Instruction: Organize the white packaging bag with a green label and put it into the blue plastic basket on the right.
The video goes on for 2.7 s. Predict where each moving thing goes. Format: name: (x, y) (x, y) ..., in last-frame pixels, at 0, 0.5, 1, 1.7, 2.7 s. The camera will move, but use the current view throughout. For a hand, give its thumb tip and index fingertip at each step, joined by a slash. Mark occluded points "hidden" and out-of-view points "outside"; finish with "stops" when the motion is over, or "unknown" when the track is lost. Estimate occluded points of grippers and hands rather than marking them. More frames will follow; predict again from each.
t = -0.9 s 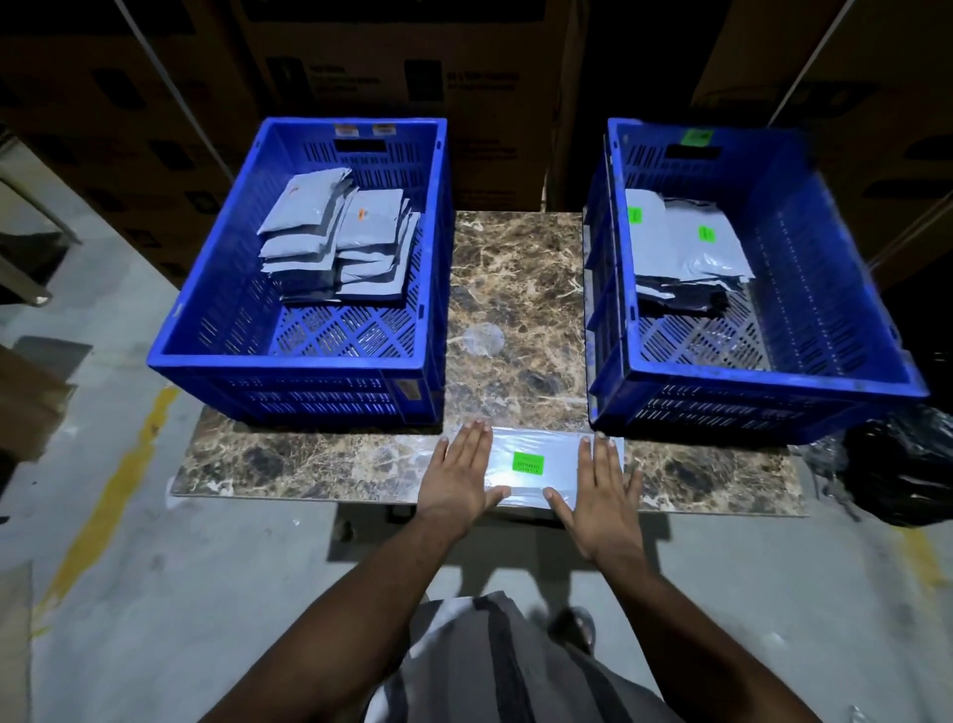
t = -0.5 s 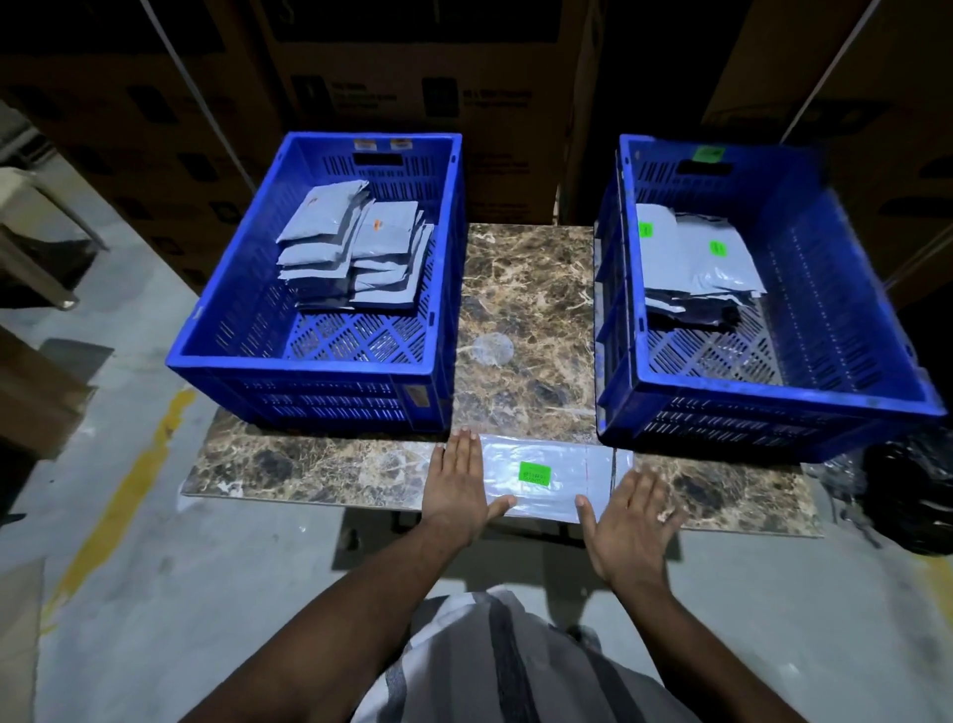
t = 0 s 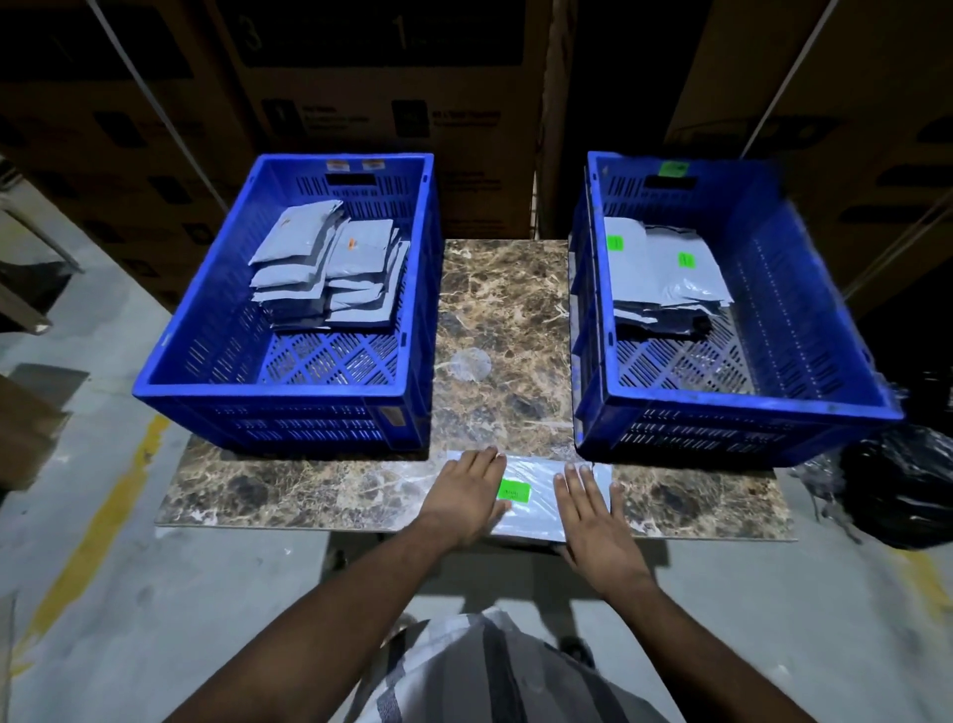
white packaging bag with green label: (523, 495) (516, 491) (491, 368) (734, 247) (690, 250)
left hand: (510, 501)/(501, 448) (504, 489)/(508, 474) (468, 372)/(469, 365) (625, 270)/(610, 242) (617, 266)/(608, 240)
right hand: (560, 565)/(567, 483) (560, 485)/(536, 462) (493, 423)/(530, 355) (742, 273)/(768, 239) (683, 253)/(692, 240)

